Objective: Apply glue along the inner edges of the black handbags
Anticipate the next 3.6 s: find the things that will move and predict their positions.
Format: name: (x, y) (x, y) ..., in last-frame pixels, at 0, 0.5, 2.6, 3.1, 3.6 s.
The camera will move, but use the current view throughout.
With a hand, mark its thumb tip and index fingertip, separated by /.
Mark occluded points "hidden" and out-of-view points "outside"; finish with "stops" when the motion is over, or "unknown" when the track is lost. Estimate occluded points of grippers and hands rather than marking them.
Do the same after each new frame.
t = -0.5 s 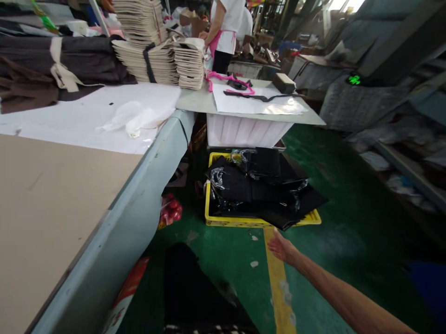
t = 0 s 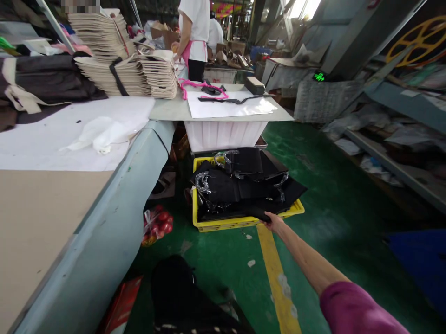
black handbag with wrapped handles: (268, 202) (250, 212) hidden hidden (182, 273)
black handbag with wrapped handles: (224, 190) (224, 190) (220, 183) (233, 180) (228, 206)
right hand: (265, 210)/(263, 212) (264, 233)/(264, 239) (193, 186)/(195, 185) (256, 165)/(250, 169) (248, 165)/(244, 168)

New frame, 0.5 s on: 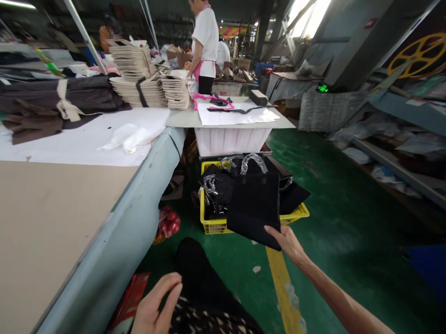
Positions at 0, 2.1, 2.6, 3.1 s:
black handbag with wrapped handles: (254, 206) hidden hidden (196, 244)
black handbag with wrapped handles: (220, 190) (227, 183) (238, 178) (233, 195)
right hand: (266, 225)/(267, 231) (202, 185)/(203, 185) (259, 164)/(253, 168) (250, 160)/(247, 163)

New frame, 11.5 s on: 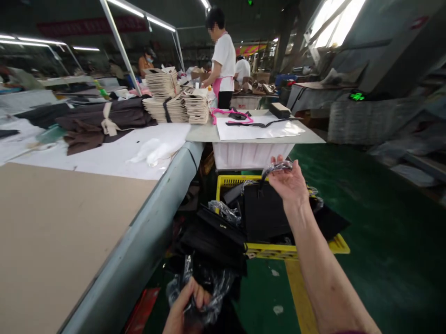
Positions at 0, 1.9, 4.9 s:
black handbag with wrapped handles: (209, 250) (209, 284) outside
left hand: (195, 278)/(193, 304) (193, 305)/(193, 312) outside
right hand: (293, 163)/(286, 165) outside (16, 215)/(31, 211)

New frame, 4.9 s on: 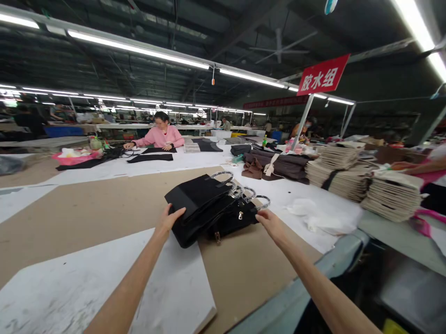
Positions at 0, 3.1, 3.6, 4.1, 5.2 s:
black handbag with wrapped handles: (209, 209) hidden hidden hidden (327, 254)

